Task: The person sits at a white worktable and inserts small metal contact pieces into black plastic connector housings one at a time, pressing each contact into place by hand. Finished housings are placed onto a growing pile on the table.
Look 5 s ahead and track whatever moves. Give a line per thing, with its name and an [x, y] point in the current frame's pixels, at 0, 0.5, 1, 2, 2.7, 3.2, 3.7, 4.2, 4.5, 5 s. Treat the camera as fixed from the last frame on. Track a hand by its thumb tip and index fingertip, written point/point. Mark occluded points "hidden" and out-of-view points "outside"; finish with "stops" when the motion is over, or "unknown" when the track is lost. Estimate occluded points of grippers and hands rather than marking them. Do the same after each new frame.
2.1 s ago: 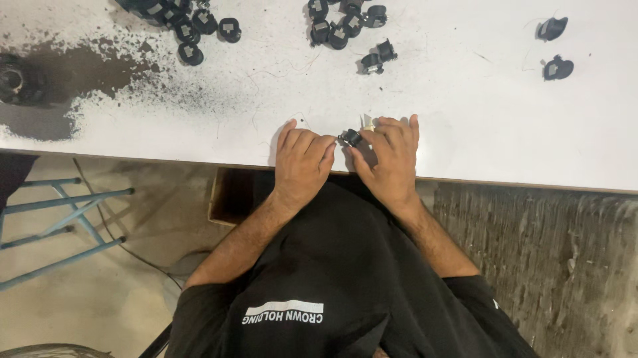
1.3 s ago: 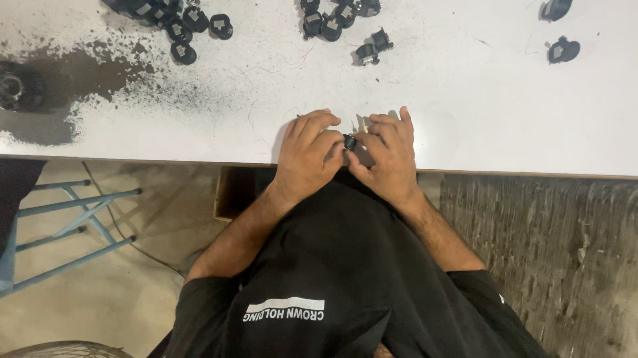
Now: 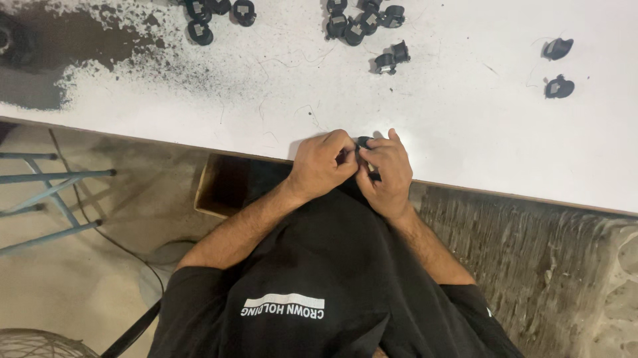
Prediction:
small blade with yellowish taped handle: [371, 167] [436, 108] [564, 52] outside [534, 105] [488, 109] [487, 109] [406, 13] outside [260, 41]
small black coil housing: [363, 145] [415, 106] [441, 113] outside hidden hidden hidden hidden hidden hidden
small black coil housing: [559, 87] [559, 87] [551, 69] hidden hidden hidden hidden hidden hidden hidden
pile of small black coil housings: [363, 22] [363, 22] [363, 22] [363, 22] [363, 22] [363, 22] [363, 22] [363, 22] outside outside
small bunch of black coil housings: [212, 17] [212, 17] [212, 17] [212, 17] [212, 17] [212, 17] outside outside outside outside
left hand: [353, 151]/[345, 151] [331, 141]/[331, 135] [330, 139]/[332, 133] [332, 141]/[332, 137] [243, 189]/[241, 191] [280, 185]/[279, 179] [283, 45]/outside [350, 63]/outside [351, 12]/outside outside
right hand: [362, 159]/[364, 153] [433, 116]/[438, 99] [551, 43]/[551, 37] outside [536, 116]/[533, 104] [487, 120]/[497, 108] [484, 115]/[499, 104] [410, 22]/outside outside [259, 37]/[252, 10]

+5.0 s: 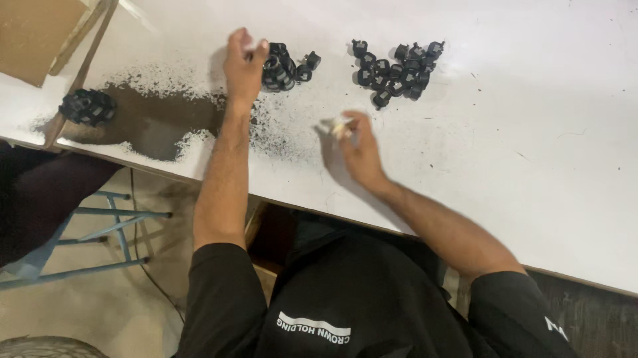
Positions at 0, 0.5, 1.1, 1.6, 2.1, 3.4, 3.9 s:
small blade with yellowish taped handle: [337, 127] [366, 205] [459, 189] [445, 194] [420, 200] [416, 208] [414, 205]
round black stator with metal hub: [273, 63] [309, 112] [373, 167] [410, 189] [410, 194] [402, 193] [403, 193]
round black stator with metal hub: [281, 72] [309, 122] [325, 128] stops
round black stator with metal hub: [286, 79] [309, 129] [322, 140] stops
left hand: [275, 24]/[247, 4] [319, 146]/[287, 91] [379, 199]/[373, 131] [405, 254]/[425, 233] [401, 204]/[402, 187] [394, 196]/[396, 188] [395, 199]/[395, 192]
right hand: [336, 125]/[335, 109] [371, 213]/[370, 197] [459, 196]/[469, 189] [443, 200]/[454, 194] [419, 200]/[429, 194] [410, 206]/[417, 199] [408, 205]/[414, 196]

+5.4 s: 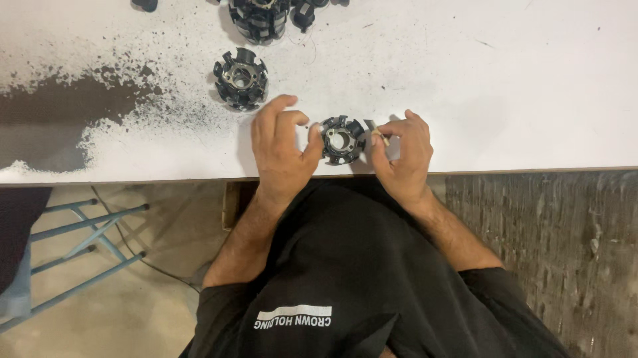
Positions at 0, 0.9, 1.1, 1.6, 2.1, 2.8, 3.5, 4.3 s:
small blade with yellowish taped handle: [377, 133] [372, 134] [372, 135] [369, 152] [365, 153] [410, 118] [398, 123] [377, 139]
round black stator with metal hub: [341, 140] [350, 141] [351, 141] [354, 143] [351, 143] [389, 116] [480, 53] [480, 53]
round black stator with metal hub: [240, 77] [240, 77] [240, 77] [240, 77] [240, 77] [241, 76] [353, 149] [347, 144]
left hand: [319, 129]/[307, 121] [341, 134]/[341, 124] [339, 138]/[339, 129] [340, 141]/[340, 128] [334, 143]/[335, 136] [283, 109]/[247, 81] [368, 173]/[356, 111] [326, 162]/[320, 150]
right hand: [374, 136]/[380, 130] [366, 136]/[370, 129] [365, 136]/[369, 128] [362, 152]/[365, 144] [358, 151]/[361, 144] [399, 118]/[404, 112] [397, 129]/[408, 121] [371, 140]/[377, 132]

